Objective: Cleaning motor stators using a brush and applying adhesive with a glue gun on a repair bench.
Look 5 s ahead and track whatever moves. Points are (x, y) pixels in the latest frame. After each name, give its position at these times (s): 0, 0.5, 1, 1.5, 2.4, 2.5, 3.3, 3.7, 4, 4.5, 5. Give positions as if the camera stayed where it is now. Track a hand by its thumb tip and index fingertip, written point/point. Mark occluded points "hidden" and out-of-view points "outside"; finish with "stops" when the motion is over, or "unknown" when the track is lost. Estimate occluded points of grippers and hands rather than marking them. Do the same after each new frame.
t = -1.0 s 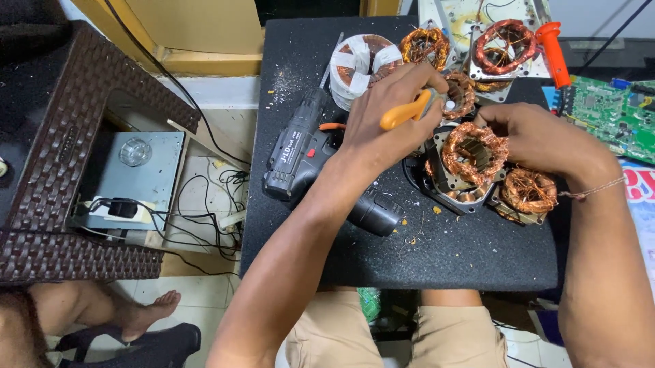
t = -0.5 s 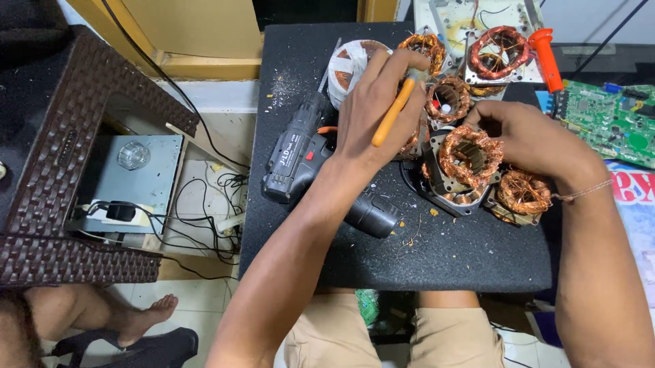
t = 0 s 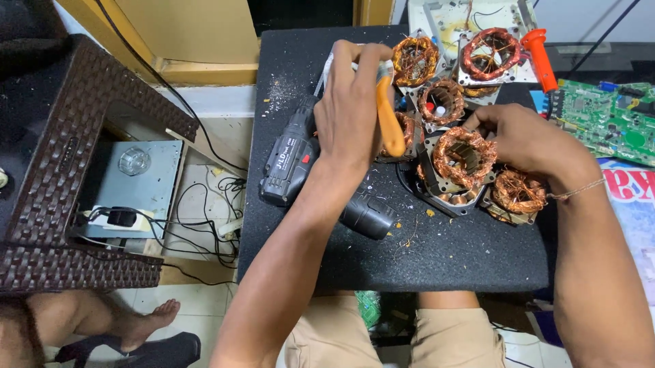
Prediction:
orange-handled brush: (386, 107) (378, 117) (373, 112) (383, 116) (385, 121) stops
left hand: (375, 83)/(384, 58) (340, 104)/(349, 73) (336, 106)/(344, 72) (373, 88)/(355, 72) (377, 93)/(360, 80) stops
right hand: (495, 148)/(461, 137) (483, 140)/(467, 144) (505, 147)/(469, 147) (472, 128)/(470, 139) (472, 131)/(465, 132) stops

